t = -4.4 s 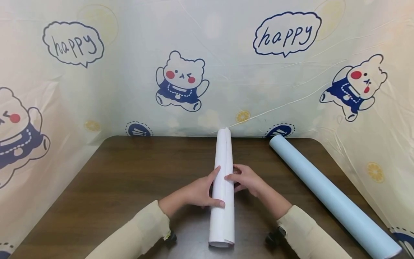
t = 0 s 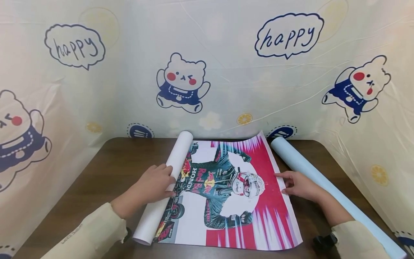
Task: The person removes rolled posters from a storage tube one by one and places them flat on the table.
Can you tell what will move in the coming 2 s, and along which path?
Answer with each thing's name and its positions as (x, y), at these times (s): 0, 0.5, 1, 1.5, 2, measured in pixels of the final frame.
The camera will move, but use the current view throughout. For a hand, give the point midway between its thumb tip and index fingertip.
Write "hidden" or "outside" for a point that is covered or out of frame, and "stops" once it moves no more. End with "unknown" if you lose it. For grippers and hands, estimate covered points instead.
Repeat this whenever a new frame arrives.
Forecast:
white-backed racing driver poster: (219, 186) (216, 186) (210, 187) (206, 188) (199, 189)
left hand: (167, 191) (156, 186) (141, 187) (127, 193) (106, 188)
right hand: (271, 183) (274, 184) (274, 185) (278, 191) (279, 201)

